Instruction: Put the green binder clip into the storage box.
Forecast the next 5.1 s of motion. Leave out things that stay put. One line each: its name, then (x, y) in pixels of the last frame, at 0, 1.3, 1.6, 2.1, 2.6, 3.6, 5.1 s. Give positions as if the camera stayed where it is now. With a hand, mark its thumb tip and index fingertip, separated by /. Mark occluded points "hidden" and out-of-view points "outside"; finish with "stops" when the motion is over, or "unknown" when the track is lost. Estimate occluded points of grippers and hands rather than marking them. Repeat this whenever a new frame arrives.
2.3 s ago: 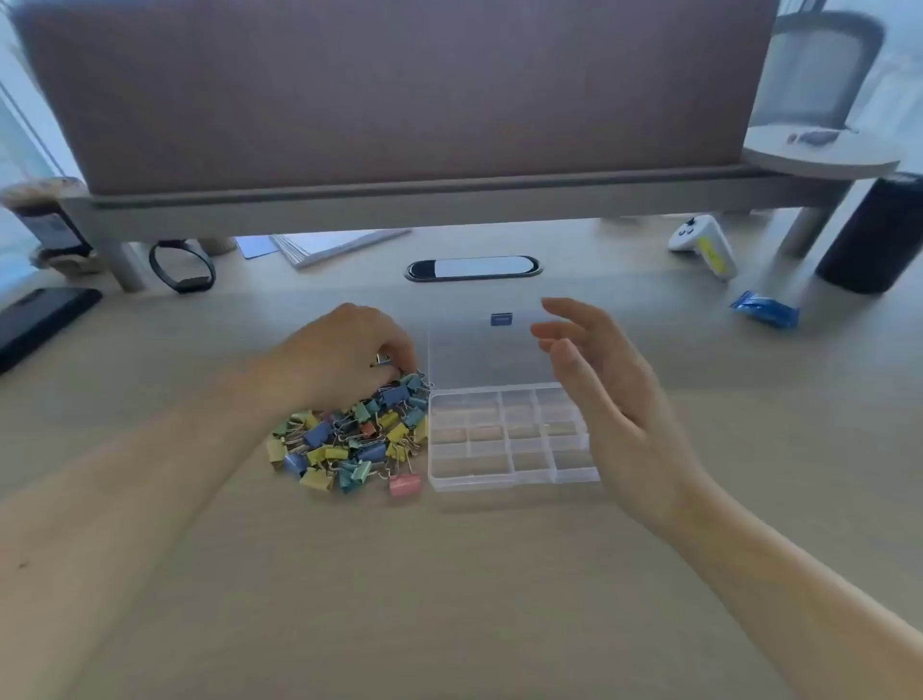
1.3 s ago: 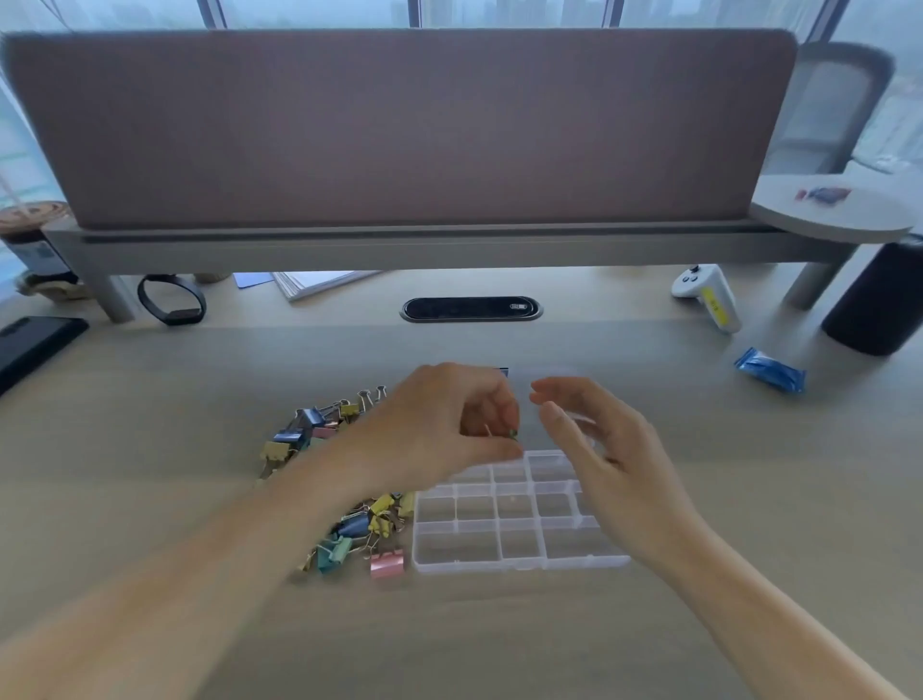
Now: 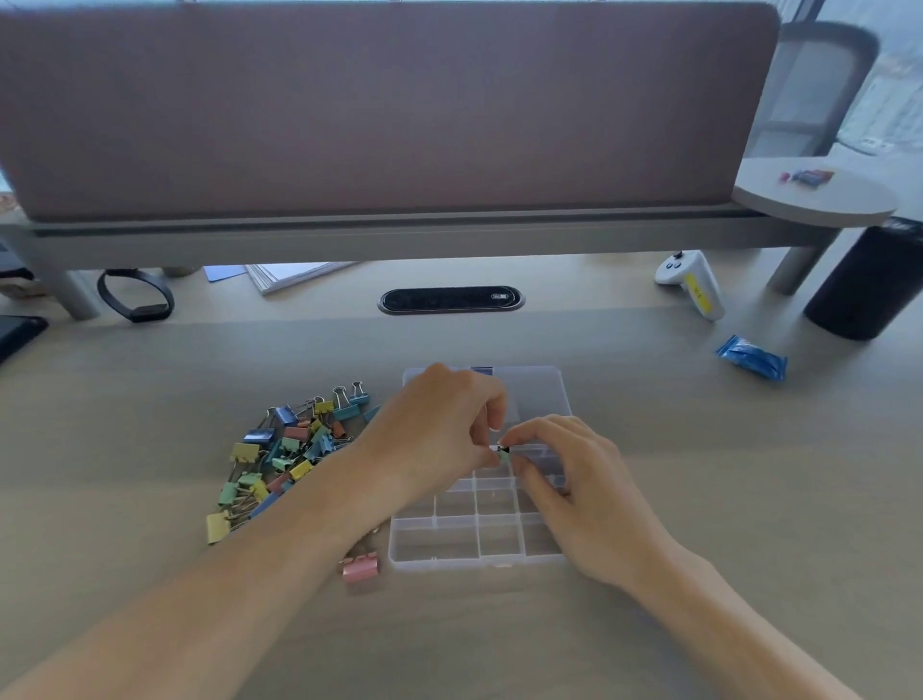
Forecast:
teal green binder clip: hidden hidden (365, 408) (435, 411) (502, 452) (494, 453) (478, 452)
left hand: (500, 456)/(499, 430) (425, 392)/(439, 383) (365, 418)/(393, 404) (444, 423)/(441, 410) (499, 454)/(497, 448) (487, 455)/(498, 445) (479, 455)/(489, 451)
right hand: (518, 460)/(499, 448) (521, 463)/(507, 458) (522, 464)/(507, 453) (520, 464)/(507, 450) (526, 466)/(508, 448) (524, 465)/(510, 452) (497, 465)/(476, 466)

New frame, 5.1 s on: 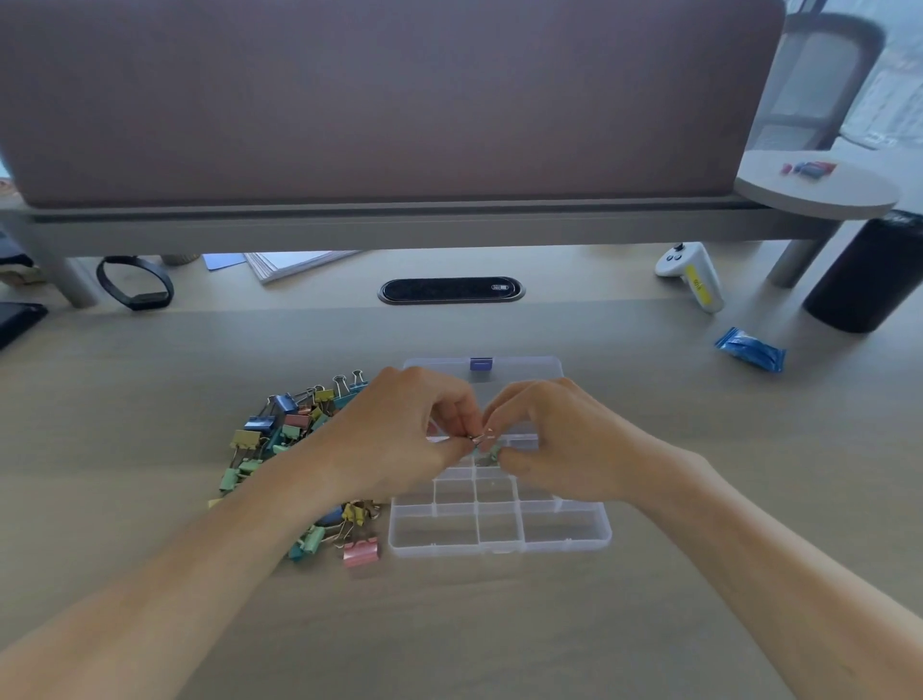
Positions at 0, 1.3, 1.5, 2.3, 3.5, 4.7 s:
light green binder clip: (492, 455) (500, 438) (484, 437) (485, 439) (493, 449) (497, 454)
teal green binder clip: (477, 439) (467, 431) (467, 434) (462, 439) (463, 451) hidden
left hand: (478, 443)/(488, 439) (465, 439)/(475, 433) (465, 443)/(475, 434) (459, 446)/(472, 438) (462, 452)/(478, 443) (485, 456)/(499, 452)
right hand: (497, 453)/(475, 454) (496, 421)/(489, 431) (490, 435)/(493, 446) (495, 438)/(487, 441) (469, 459)/(479, 438) (501, 484)/(482, 476)

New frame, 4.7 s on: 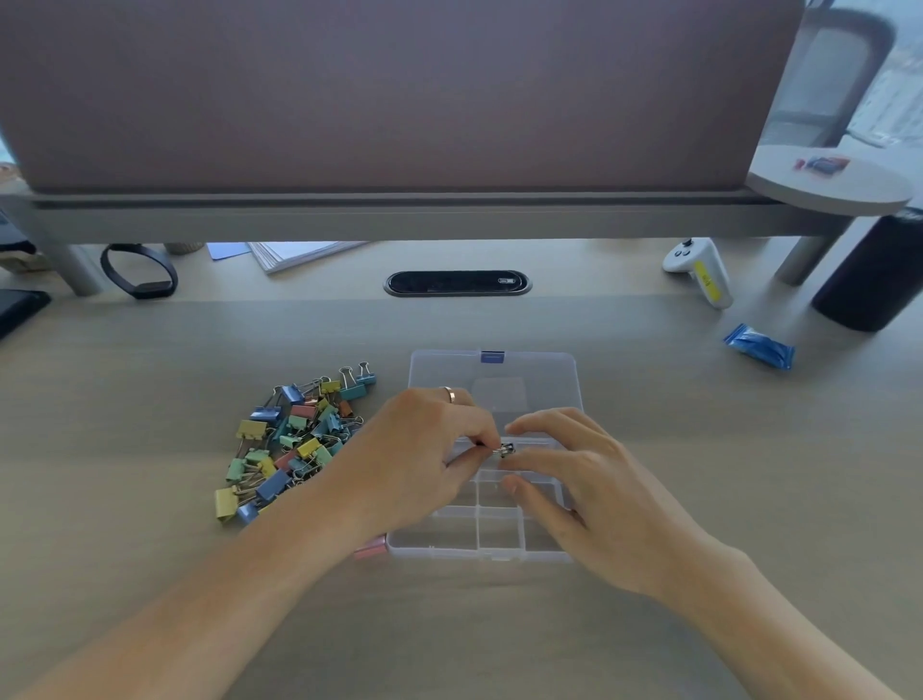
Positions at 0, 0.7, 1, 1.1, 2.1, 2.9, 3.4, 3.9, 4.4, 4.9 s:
light green binder clip: hidden hidden hidden hidden hidden (330, 391) (364, 358) (502, 440) (509, 447) (509, 451)
left hand: (495, 449)/(508, 446) (497, 445)/(508, 433) (493, 441)/(504, 433) (494, 440)/(506, 432) (479, 424)/(491, 415) (322, 410)/(340, 400) (388, 364)/(394, 358) (497, 441)/(505, 429) (507, 451)/(512, 441) (504, 466)/(513, 443)
right hand: (511, 477)/(491, 469) (512, 462)/(490, 463) (513, 463)/(496, 465) (514, 463)/(497, 465) (524, 460)/(498, 463) (525, 461)/(499, 466) (523, 464)/(498, 466) (524, 465)/(497, 465) (527, 473)/(497, 464) (531, 471)/(501, 467)

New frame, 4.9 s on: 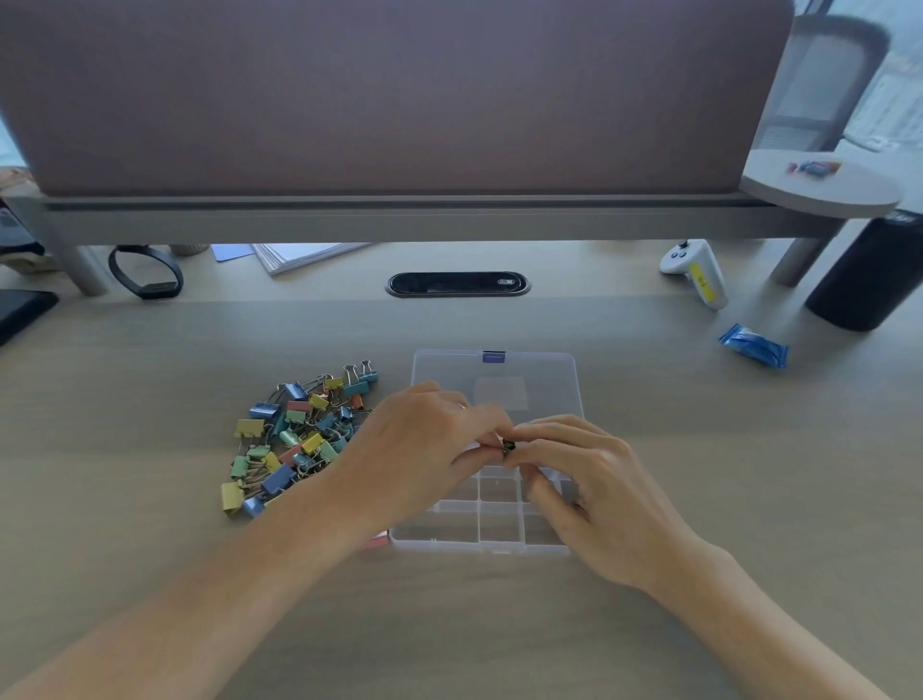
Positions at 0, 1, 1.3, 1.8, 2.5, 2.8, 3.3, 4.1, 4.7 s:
green binder clip: hidden hidden hidden hidden hidden (351, 404) (497, 442) (502, 455) hidden
left hand: (503, 461)/(511, 438) (497, 442)/(506, 424) (494, 440)/(507, 428) (333, 394)/(356, 391) (350, 408)/(363, 410) (344, 399)/(365, 403) (496, 446)/(504, 446) (494, 433)/(496, 449) (485, 443)/(494, 454)

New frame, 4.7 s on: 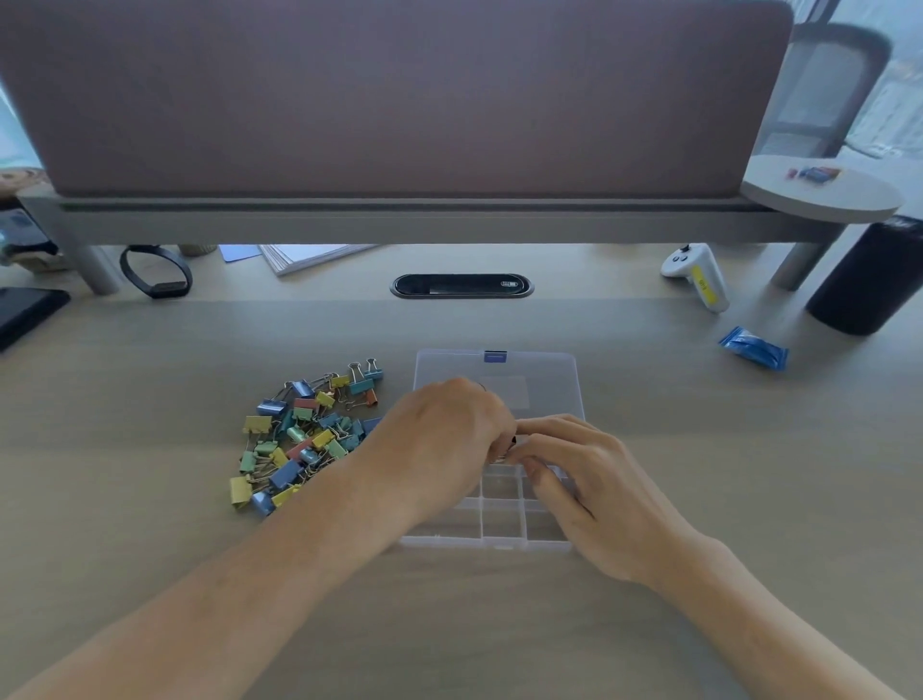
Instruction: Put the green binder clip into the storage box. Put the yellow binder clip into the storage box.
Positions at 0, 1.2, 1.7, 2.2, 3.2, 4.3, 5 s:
yellow binder clip: (325, 400) (334, 392) (512, 434) (507, 447) (509, 442) (504, 450) (502, 456)
left hand: (488, 440)/(498, 451) (347, 392)/(348, 380) (514, 442)/(516, 435) (503, 450)/(510, 433) (510, 452)/(516, 426) (496, 457)/(511, 434) (490, 458)/(510, 427)
right hand: (532, 456)/(500, 462) (527, 455)/(502, 466) (524, 456)/(497, 458) (540, 447)/(519, 457) (518, 460)/(505, 445) (519, 456)/(508, 453) (514, 452)/(501, 447)

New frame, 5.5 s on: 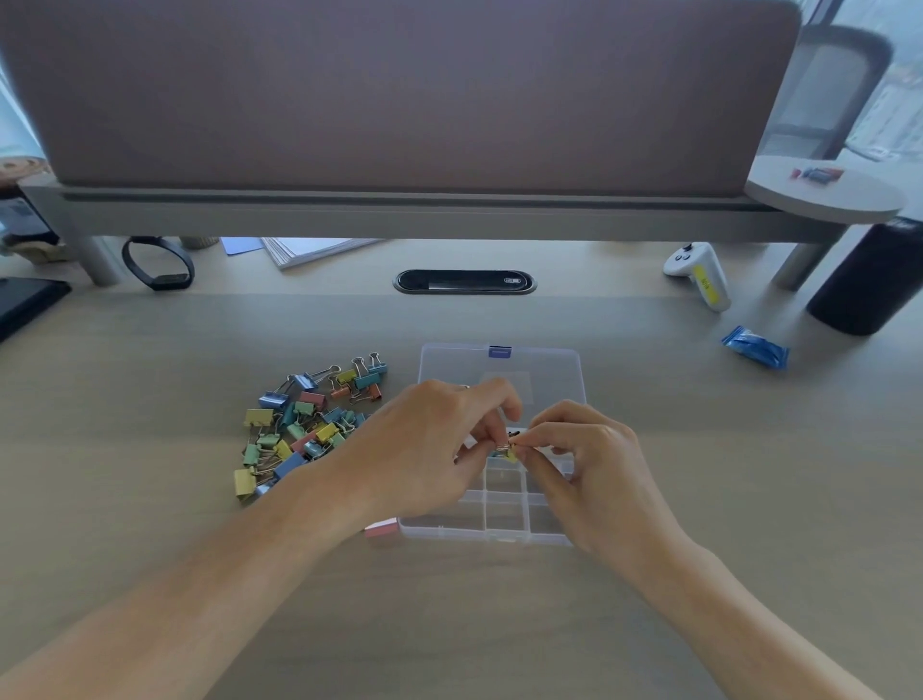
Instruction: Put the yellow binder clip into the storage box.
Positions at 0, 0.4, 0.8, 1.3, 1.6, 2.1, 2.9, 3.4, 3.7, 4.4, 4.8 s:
yellow binder clip: hidden hidden hidden hidden hidden hidden (401, 413) (510, 443) (518, 457) stops
left hand: (495, 447)/(518, 416) (495, 452)/(519, 427) (492, 451)/(514, 436) (458, 426)/(478, 411) (383, 383)/(408, 373) (369, 443)/(389, 432) (406, 425)/(411, 407) (518, 452)/(522, 440) (522, 464)/(529, 446) (533, 469)/(533, 431) (450, 392)/(456, 376)
right hand: (522, 454)/(509, 451) (535, 475)/(524, 474) (533, 492)/(519, 457) (528, 491)/(508, 453) (515, 480)/(508, 430) (525, 476)/(517, 439) (528, 476)/(517, 438) (546, 467)/(525, 430) (547, 473)/(525, 432) (545, 483)/(531, 455) (539, 491)/(523, 485)

